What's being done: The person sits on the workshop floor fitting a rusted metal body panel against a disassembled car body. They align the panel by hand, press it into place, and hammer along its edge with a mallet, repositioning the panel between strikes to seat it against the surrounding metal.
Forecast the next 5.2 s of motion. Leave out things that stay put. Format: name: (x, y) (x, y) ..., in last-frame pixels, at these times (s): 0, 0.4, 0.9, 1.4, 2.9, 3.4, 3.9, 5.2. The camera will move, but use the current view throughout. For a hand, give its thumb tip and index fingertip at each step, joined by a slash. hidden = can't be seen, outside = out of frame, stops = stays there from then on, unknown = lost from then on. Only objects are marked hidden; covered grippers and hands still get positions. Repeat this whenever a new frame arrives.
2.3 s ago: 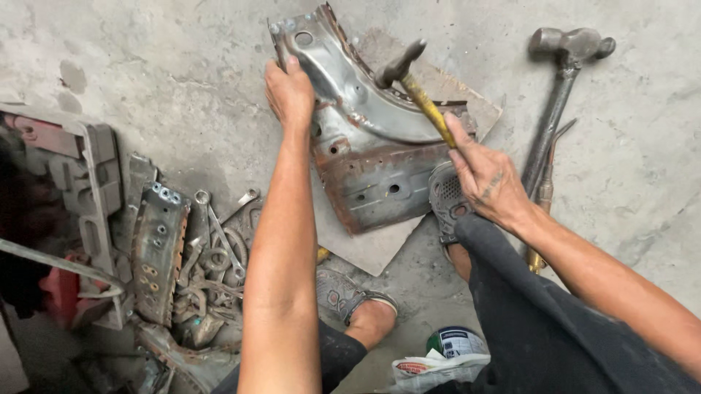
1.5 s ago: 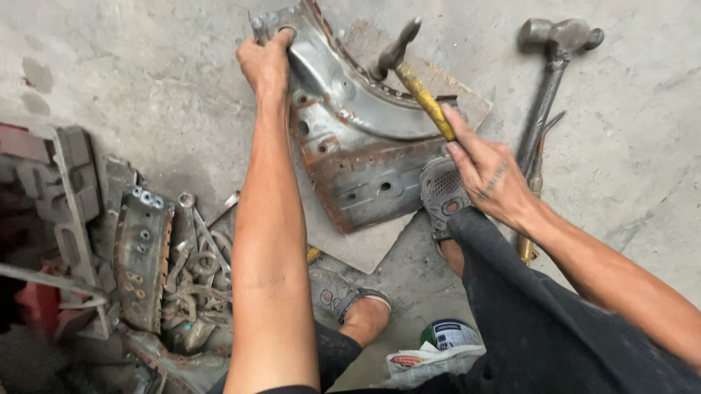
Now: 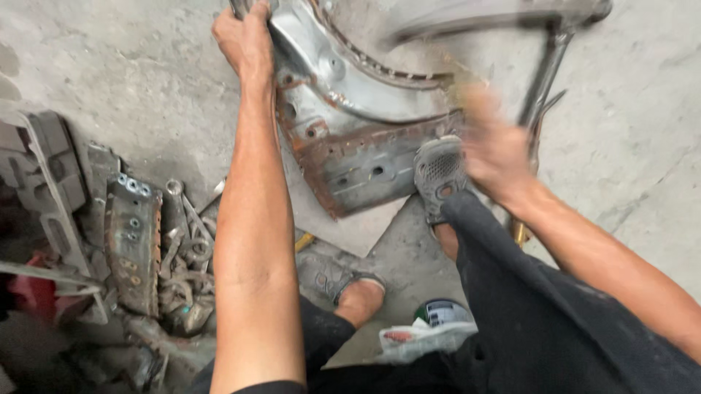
yellow-handled body hammer: (460, 68) (445, 52) (441, 69) (426, 88) (460, 78) (514, 76) (461, 74) (521, 77)
right hand: (470, 132)/(475, 84) (480, 133)/(487, 90) (478, 132)/(483, 92) (467, 144)/(464, 101) (483, 130)/(490, 93) (476, 141)/(483, 112) (459, 128)/(474, 77) (504, 136)/(510, 105)

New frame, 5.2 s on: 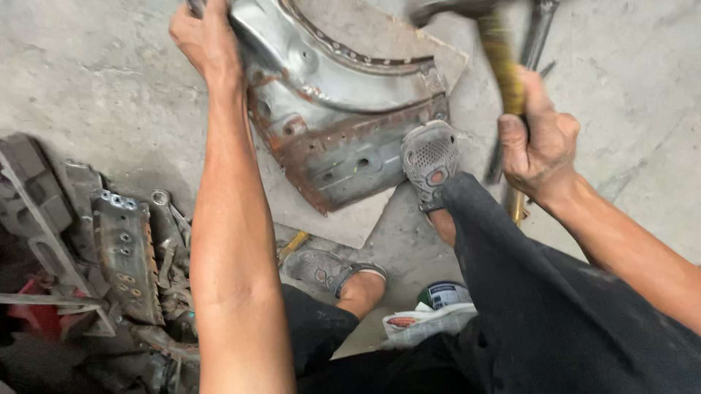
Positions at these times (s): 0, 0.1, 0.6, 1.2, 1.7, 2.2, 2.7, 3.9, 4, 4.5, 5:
curved rusted metal body panel: (331, 105) (330, 103) (328, 100) (318, 98) outside outside outside outside outside outside outside
yellow-handled body hammer: (498, 53) (434, 83) (468, 82) (497, 106) hidden hidden hidden hidden hidden hidden hidden
left hand: outside/(215, 8) outside/(216, 6) outside (207, 80)/(220, 86) outside outside outside outside outside outside outside
right hand: (488, 115)/(492, 82) (483, 119)/(486, 84) (496, 131)/(496, 102) (583, 173)/(587, 142) (532, 321)/(525, 251) outside/(236, 385) unknown

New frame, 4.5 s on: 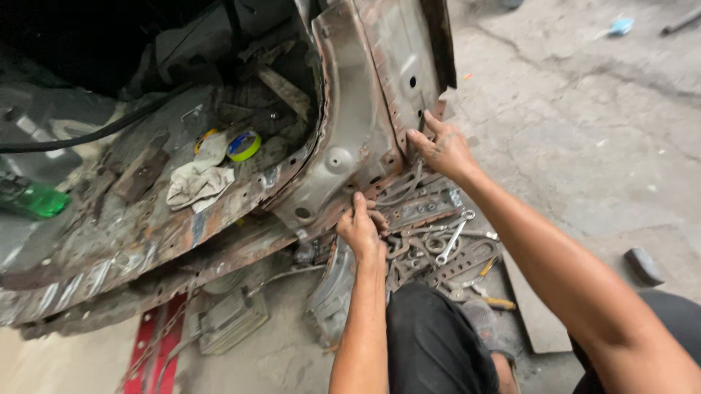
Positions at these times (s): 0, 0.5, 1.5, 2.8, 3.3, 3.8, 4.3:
left hand: (356, 195)/(373, 206) (298, 226)/(276, 223) (279, 210)/(278, 228) (289, 207)/(282, 208) (287, 209)/(280, 217) (284, 210)/(278, 214) (286, 205)/(275, 204)
right hand: (411, 135)/(430, 108) (384, 149)/(413, 107) (373, 151)/(402, 104) (357, 155)/(392, 95) (358, 154)/(396, 94) (350, 157)/(394, 94) (354, 152)/(375, 95)

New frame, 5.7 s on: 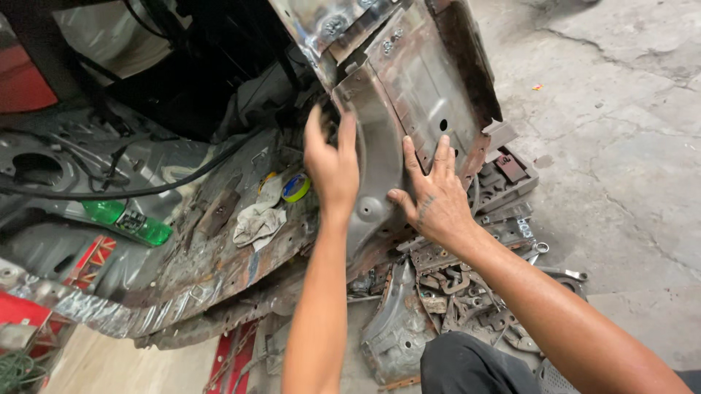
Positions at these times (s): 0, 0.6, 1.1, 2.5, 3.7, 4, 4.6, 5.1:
left hand: (348, 119)/(328, 111) (351, 94)/(342, 107) (353, 94)/(343, 103) (344, 100)/(336, 116) (337, 105)/(327, 121) (342, 100)/(333, 116) stops
right hand: (391, 195)/(409, 138) (391, 195)/(408, 140) (399, 195)/(432, 142) (424, 198)/(430, 159) (433, 210)/(466, 180) (442, 204)/(456, 181) (446, 204)/(453, 182) (449, 203)/(455, 180)

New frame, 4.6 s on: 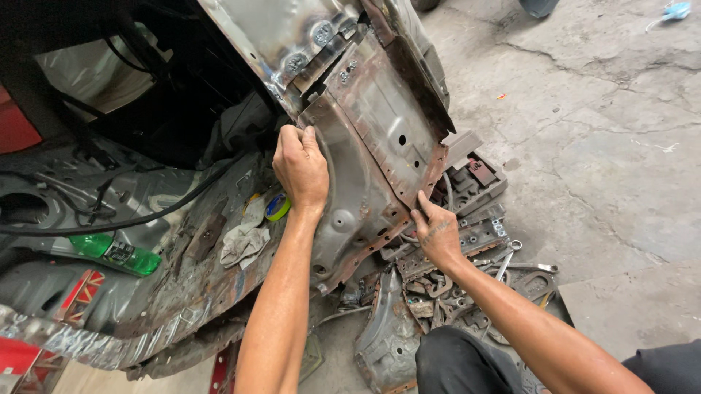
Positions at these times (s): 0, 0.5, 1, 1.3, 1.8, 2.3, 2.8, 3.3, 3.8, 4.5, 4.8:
curved rusted metal body panel: (365, 164) (366, 162) (364, 162) (368, 162) (369, 158) (370, 155) (374, 153) (370, 157) stops
left hand: (311, 127)/(303, 140) (311, 125)/(304, 138) (310, 125)/(302, 138) (313, 123)/(304, 137) (320, 134)/(310, 137) (319, 126)/(303, 122) (325, 117)/(318, 114) (329, 123)/(320, 115) (329, 134)/(319, 114) (328, 137)/(311, 113) (328, 137)/(310, 111)
right hand: (413, 212)/(418, 191) (416, 210)/(419, 189) (417, 210)/(420, 189) (420, 210)/(424, 190) (420, 207)/(422, 188) (422, 204)/(424, 186) (424, 203)/(426, 186) (423, 204)/(425, 188) stops

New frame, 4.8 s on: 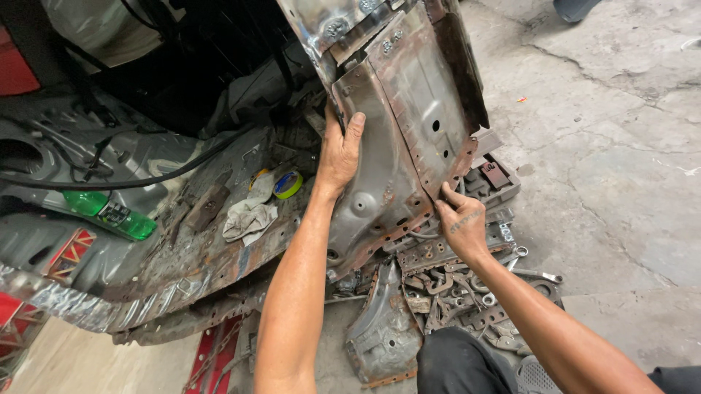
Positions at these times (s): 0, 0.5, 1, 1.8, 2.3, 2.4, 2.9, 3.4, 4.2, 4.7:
left hand: (360, 114)/(341, 85) (358, 115)/(340, 88) (357, 116)/(339, 89) (356, 117)/(337, 91) (355, 117)/(340, 92) (355, 117)/(340, 92) (356, 116)/(339, 90) (357, 119)/(339, 92) (356, 121)/(340, 97) (322, 257)/(300, 246)

